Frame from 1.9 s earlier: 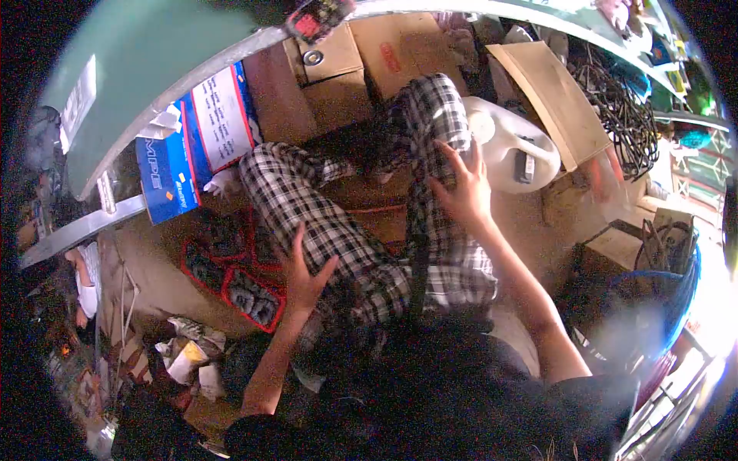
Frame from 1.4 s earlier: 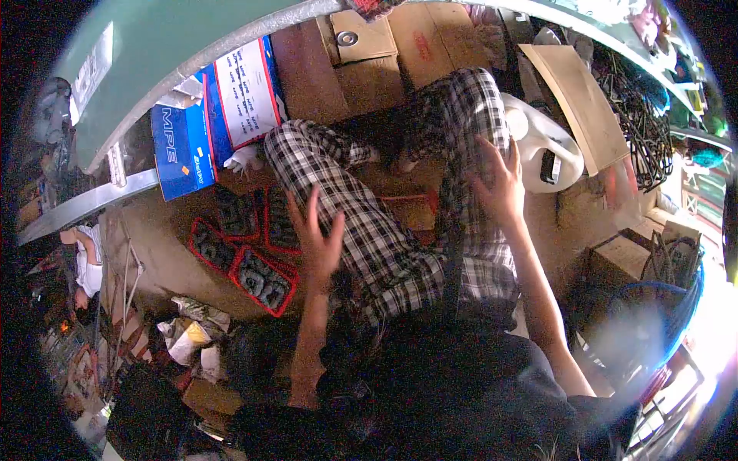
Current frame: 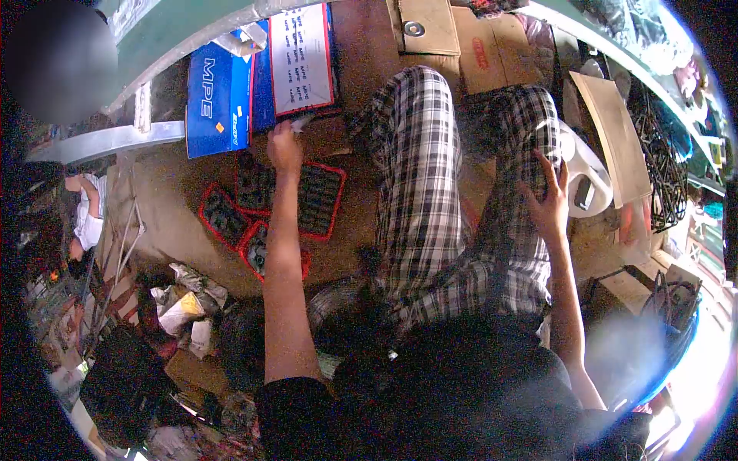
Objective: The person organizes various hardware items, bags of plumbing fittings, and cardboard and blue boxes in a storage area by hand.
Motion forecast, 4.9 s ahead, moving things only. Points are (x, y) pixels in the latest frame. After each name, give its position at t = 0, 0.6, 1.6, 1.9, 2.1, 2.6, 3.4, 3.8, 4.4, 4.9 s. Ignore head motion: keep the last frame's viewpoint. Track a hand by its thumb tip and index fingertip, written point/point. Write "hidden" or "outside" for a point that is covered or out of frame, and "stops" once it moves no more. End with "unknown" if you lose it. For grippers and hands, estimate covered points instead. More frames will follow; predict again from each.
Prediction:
crumpled white paper: (300, 122) (310, 121) (536, 152) (616, 152) (666, 147) (674, 164) (619, 76) (646, 94) hidden hidden
flat brown cardboard box: (612, 138) (612, 138) (612, 138) (612, 138) (612, 138) (612, 138) (612, 138) (612, 138) (613, 143) (628, 138)
left hand: (290, 135)/(284, 122) (292, 127)/(289, 115) (482, 184)/(470, 159) (440, 130)/(452, 172) (394, 137)/(409, 166) (358, 174)/(378, 177) (330, 165)/(346, 165) (329, 159)/(341, 158) (395, 156)/(415, 160) (349, 173)/(368, 171)
right hand: (526, 185)/(542, 153) (526, 184)/(542, 153) (494, 198)/(498, 144) (600, 165)/(598, 141) (660, 154)/(656, 147) (675, 169)/(672, 182) (615, 69)/(618, 71) (642, 172)/(640, 176) (624, 192)/(615, 187) (652, 183)/(644, 177)

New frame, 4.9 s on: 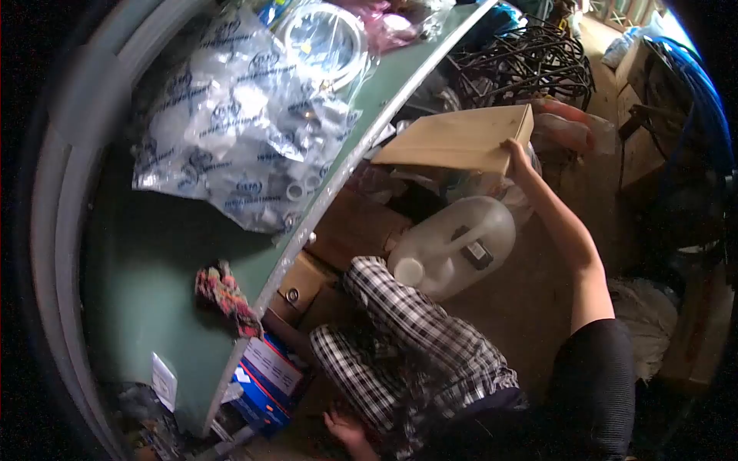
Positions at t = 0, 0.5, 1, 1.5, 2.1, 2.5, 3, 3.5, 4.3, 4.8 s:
flat brown cardboard box: (459, 139) (459, 191) (476, 283) (483, 300) (387, 331) (368, 344) (372, 341) (377, 341) (372, 339) (370, 344)
multicolored knitted rag: (226, 298) (226, 298) (226, 298) (226, 298) (226, 298) (226, 298) (268, 424) (393, 252) (402, 280) (283, 306)
left hand: (322, 413)/(333, 402) (321, 361)/(334, 351) (343, 261)/(341, 250) (391, 258)/(400, 259) (308, 400)/(318, 382) (311, 412)/(308, 395) (328, 425)/(320, 406) (313, 406)/(321, 392) (315, 399)/(321, 386) (330, 413)/(318, 396)
right hand: (505, 139)/(500, 143) (539, 181)/(523, 185) (595, 305)/(569, 302) (592, 341)/(580, 344) (493, 263)/(484, 268) (395, 261)/(399, 232) (293, 420)/(279, 414) (372, 281)/(352, 262) (416, 330)/(394, 319) (289, 315)/(286, 304)

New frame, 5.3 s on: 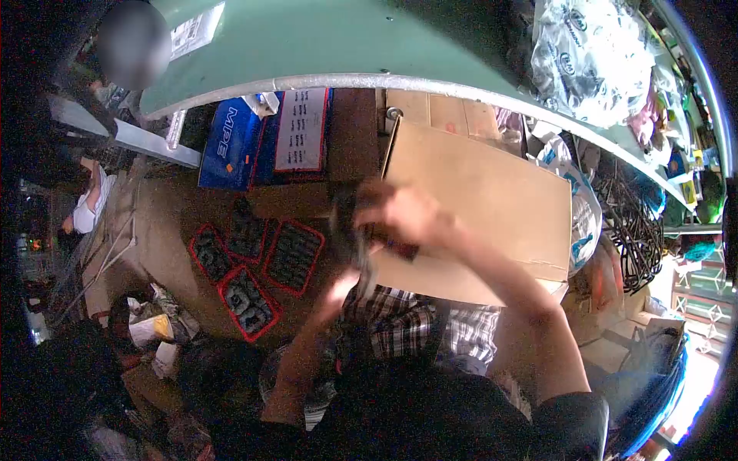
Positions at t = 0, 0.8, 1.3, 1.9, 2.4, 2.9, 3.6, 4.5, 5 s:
flat brown cardboard box: (475, 213) (478, 215) (483, 226) (482, 234) (473, 219) (485, 221) (470, 216) (450, 214) (450, 215)
multicolored knitted rag: (363, 230) (587, 237) (539, 178) (379, 122) (404, 224) (612, 282) (424, 40) stops
left hand: (378, 230)/(373, 216) (389, 239)/(376, 189) (399, 178)/(380, 185) (399, 244)/(385, 229) (387, 217)/(376, 211) (404, 220)/(391, 179) (394, 312)/(397, 248) (367, 286)/(322, 268) (369, 288)/(325, 267)
right hand: (390, 219)/(368, 212) (588, 229)/(598, 214) (554, 199)/(559, 197) (444, 149)/(445, 145) (469, 232)/(465, 210) (620, 275)/(631, 268) (573, 226)/(589, 213) (560, 262)/(566, 260) (561, 260)/(568, 259)

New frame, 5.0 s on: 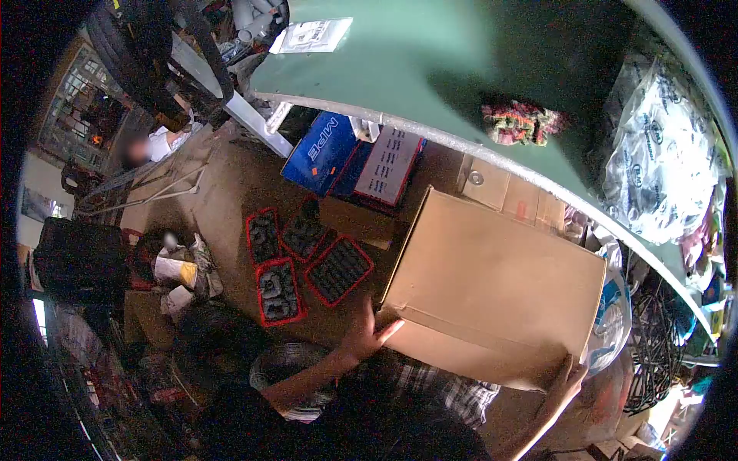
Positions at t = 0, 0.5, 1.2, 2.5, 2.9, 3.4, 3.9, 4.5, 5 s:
right hand: (573, 360)/(580, 361) (572, 360)/(579, 360) (571, 361)/(579, 362) (573, 360)/(572, 371) (574, 357)/(585, 352) (571, 361)/(581, 360) (569, 359)/(581, 361) (585, 356)/(590, 338) (589, 361)/(591, 337)

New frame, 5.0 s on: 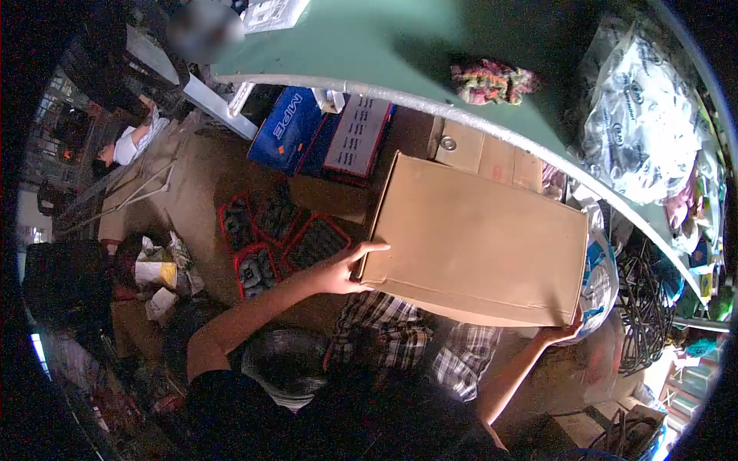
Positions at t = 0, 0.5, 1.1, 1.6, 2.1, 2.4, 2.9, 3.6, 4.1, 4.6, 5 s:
flat brown cardboard box: (475, 240) (484, 256) (479, 275) (461, 257) (492, 282) (495, 285) (494, 276) (489, 275) (572, 311) (680, 295) (681, 258)
left hand: (374, 291)/(388, 244) (392, 310)/(387, 251) (373, 316)/(355, 269) (348, 267)/(350, 255) (388, 284)/(393, 274) (400, 306)/(403, 294) (427, 337)/(424, 314) (431, 347)/(420, 305) (491, 351)/(492, 336) (663, 270)/(658, 270) (667, 242)/(656, 245)
right hand: (582, 323)/(581, 298) (590, 317)/(590, 299) (560, 342)/(566, 335) (530, 336)/(535, 330) (537, 348)/(532, 328) (538, 358)/(520, 330) (531, 322)/(527, 311) (538, 318)/(528, 305) (580, 372)/(576, 360) (676, 346)/(675, 338) (690, 294)/(689, 288)

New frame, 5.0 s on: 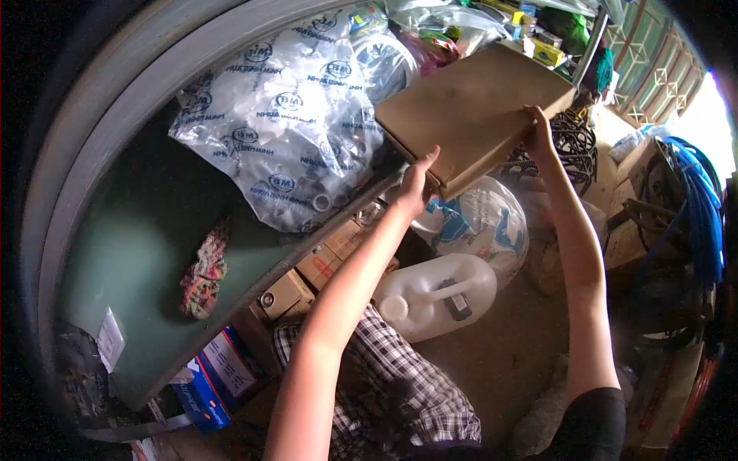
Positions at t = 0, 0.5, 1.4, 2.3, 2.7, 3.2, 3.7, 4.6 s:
flat brown cardboard box: (475, 115) (470, 109) (465, 112) (471, 119) (480, 135) (470, 129) stops
left hand: (433, 145)/(440, 152) (395, 191)/(404, 135) (388, 166)/(398, 129) (387, 170)/(386, 126) (395, 176)/(393, 126) (389, 171)/(397, 126) (391, 174)/(397, 129) (392, 177)/(395, 129)
right hand: (530, 107)/(522, 106) (530, 106)/(515, 102) (522, 106)/(511, 105) (529, 120)/(516, 117) (536, 140)/(525, 135) (522, 138)/(510, 130) stops

